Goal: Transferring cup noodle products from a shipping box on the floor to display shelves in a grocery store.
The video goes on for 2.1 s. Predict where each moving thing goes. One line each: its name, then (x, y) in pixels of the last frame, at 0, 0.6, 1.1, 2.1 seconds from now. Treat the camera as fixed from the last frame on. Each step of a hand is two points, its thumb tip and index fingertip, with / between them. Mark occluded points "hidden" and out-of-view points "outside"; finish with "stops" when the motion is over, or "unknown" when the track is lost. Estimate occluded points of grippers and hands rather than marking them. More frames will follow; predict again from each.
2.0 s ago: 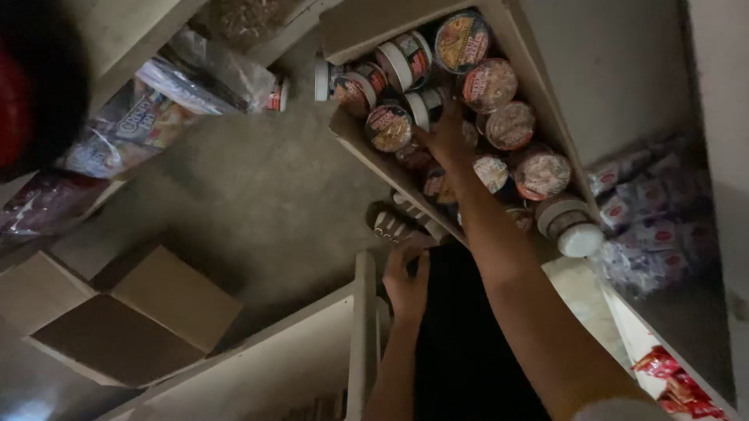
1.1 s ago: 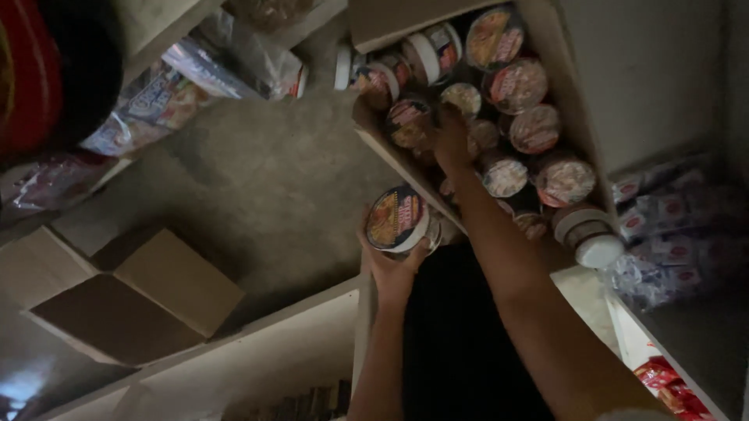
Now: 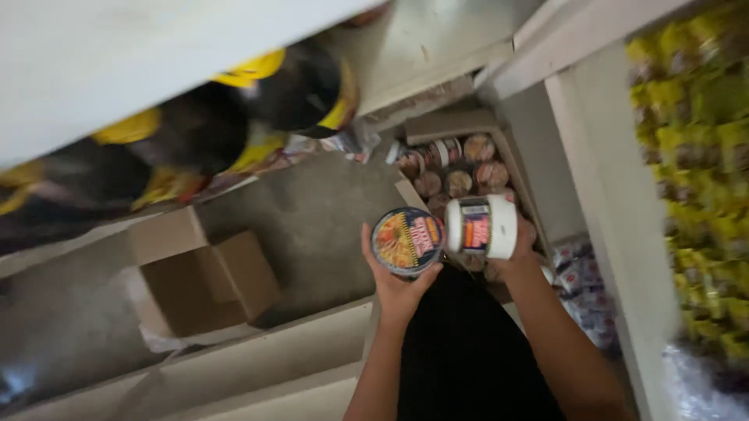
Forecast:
dark-lidded noodle cup: (407, 241) (321, 286) (287, 255) (299, 181)
dark-lidded noodle cup: (481, 227) (441, 224) outside outside
left hand: (437, 266)/(366, 226) (353, 333)/(255, 251) (333, 295)/(201, 207) (363, 222)/(215, 165)
right hand: (489, 247)/(489, 219) (519, 216)/(503, 140) outside outside

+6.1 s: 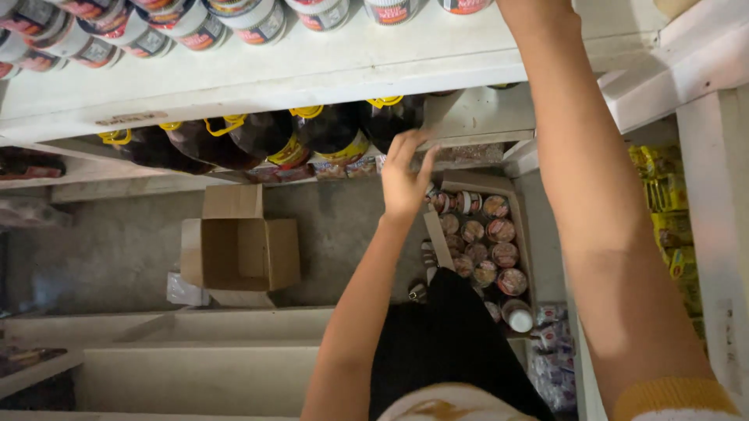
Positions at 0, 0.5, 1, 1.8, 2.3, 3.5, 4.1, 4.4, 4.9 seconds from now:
red-lidded noodle cup: hidden hidden (513, 238) (471, 257) (458, 251) (458, 281) (462, 250) (463, 202) (475, 186)
dark-lidded noodle cup: (485, 272) (485, 272) (485, 272) (485, 272) (489, 229) (492, 264) (540, 259) (557, 230) (597, 179)
left hand: (436, 149)/(427, 135) (424, 210)/(423, 201) (463, 258)/(463, 254) (470, 270)/(459, 244) (465, 262)/(448, 246) (447, 303)/(454, 264) (445, 273)/(462, 221) (456, 218)/(462, 185) (470, 212)/(463, 165)

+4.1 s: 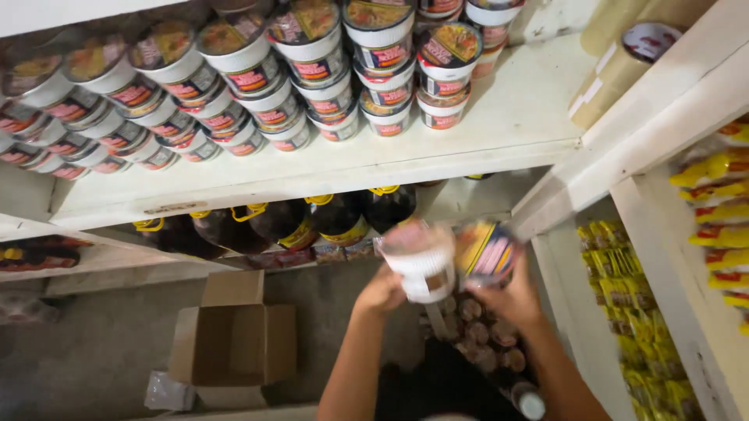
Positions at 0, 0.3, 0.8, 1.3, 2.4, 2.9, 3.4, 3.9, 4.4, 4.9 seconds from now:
red-lidded noodle cup: (419, 261) (415, 211) (423, 193) (408, 177) (399, 182) (416, 161) (500, 130) (494, 88) (492, 88) hidden
dark-lidded noodle cup: (487, 254) (494, 220) (511, 164) (488, 73) (451, 30) stops
left hand: (401, 279)/(419, 238) (406, 223)/(415, 202) (418, 215)/(411, 180) (433, 200)/(400, 167) (432, 203)/(393, 170) (415, 177)/(383, 153) (456, 167)/(441, 138) (460, 166)/(444, 142) (455, 192)/(438, 165) (430, 299)/(425, 279)
right hand: (470, 285)/(495, 235) (502, 235)/(505, 201) (497, 182)/(556, 141) (466, 103)/(543, 50) (439, 64)/outside (450, 163)/(466, 118) (474, 159)/(517, 115) (474, 115)/(511, 81) (470, 118)/(526, 74) (469, 275)/(474, 258)

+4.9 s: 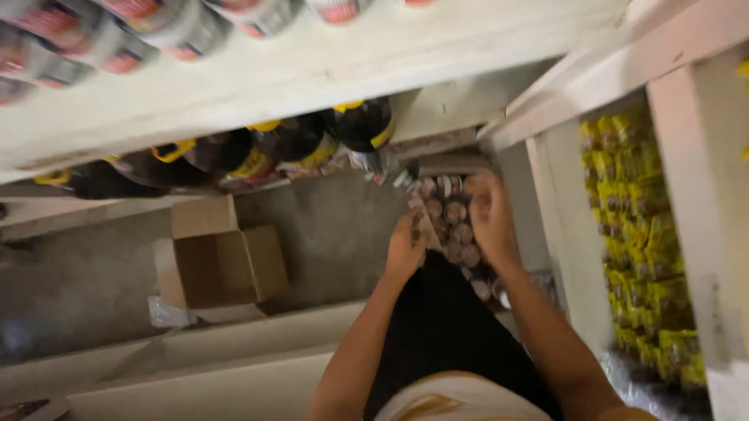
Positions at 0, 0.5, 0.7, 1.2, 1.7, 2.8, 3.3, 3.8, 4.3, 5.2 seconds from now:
red-lidded noodle cup: hidden (485, 254) (485, 254) (463, 239) (415, 231) (376, 255) (330, 257) (292, 252) (297, 223) (320, 212)
red-lidded noodle cup: hidden hidden hidden (470, 232) (471, 240) (431, 260) (415, 225) (393, 205) (398, 197) (479, 67)
left hand: (428, 227)/(421, 203) (409, 259)/(404, 247) (411, 256)/(407, 248) (421, 247)/(416, 238) (420, 244)/(401, 234) (353, 265)/(373, 233) (312, 243)/(351, 208) (271, 221)/(330, 182) (269, 197)/(324, 161) (314, 209)/(308, 167)
right hand: (477, 195)/(484, 174) (443, 238)/(445, 233) (449, 247)/(457, 243) (467, 248)/(477, 234) (472, 250)/(478, 233) (451, 263)/(444, 248) (419, 266)/(433, 207) (405, 252)/(432, 175) (437, 213)/(419, 164) (433, 100)/(562, 61)

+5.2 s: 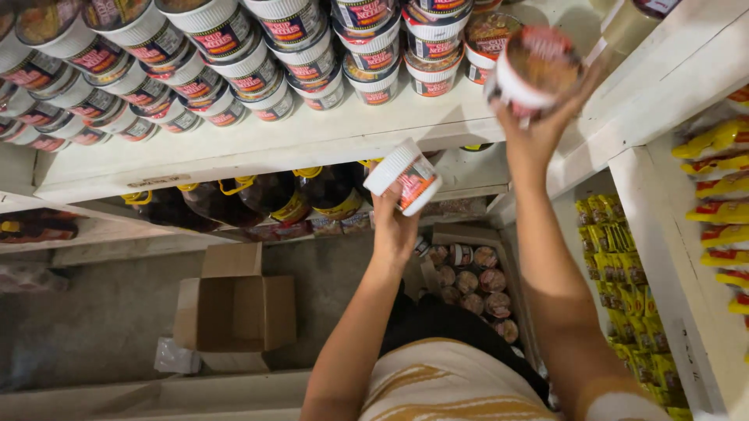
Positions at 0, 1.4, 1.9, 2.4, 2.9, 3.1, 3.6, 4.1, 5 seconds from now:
red-lidded noodle cup: (404, 178) (410, 184) (434, 180) (543, 15) outside outside outside stops
red-lidded noodle cup: (535, 72) (483, 15) stops
left hand: (391, 186)/(381, 162) (433, 201)/(369, 164) (409, 184)/(399, 152) (485, 131)/(454, 85) (492, 152)/(455, 102) (494, 152)/(456, 103) (463, 193)/(429, 150) (401, 274)/(381, 249) (439, 297)/(438, 290)
right hand: (492, 108)/(596, 74) (480, 68)/(554, 17) (439, 198)/(473, 138) (501, 63)/(581, 19) outside outside (503, 82)/(565, 57) (453, 289)/(462, 273) (463, 299)/(464, 296)

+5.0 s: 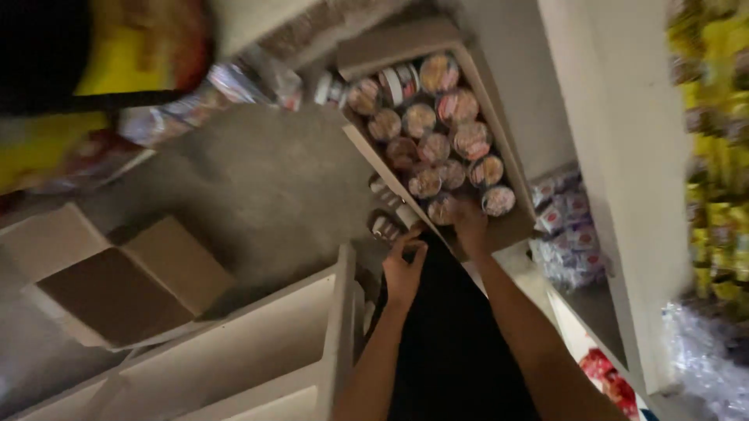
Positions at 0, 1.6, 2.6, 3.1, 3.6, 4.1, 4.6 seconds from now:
red-lidded noodle cup: (467, 209) (398, 242) hidden hidden hidden hidden hidden
dark-lidded noodle cup: (425, 181) (442, 201) hidden hidden hidden hidden hidden
left hand: (421, 248)/(416, 234) (415, 252)/(377, 234) unknown
right hand: (455, 215)/(454, 208) (468, 193)/(463, 185) unknown

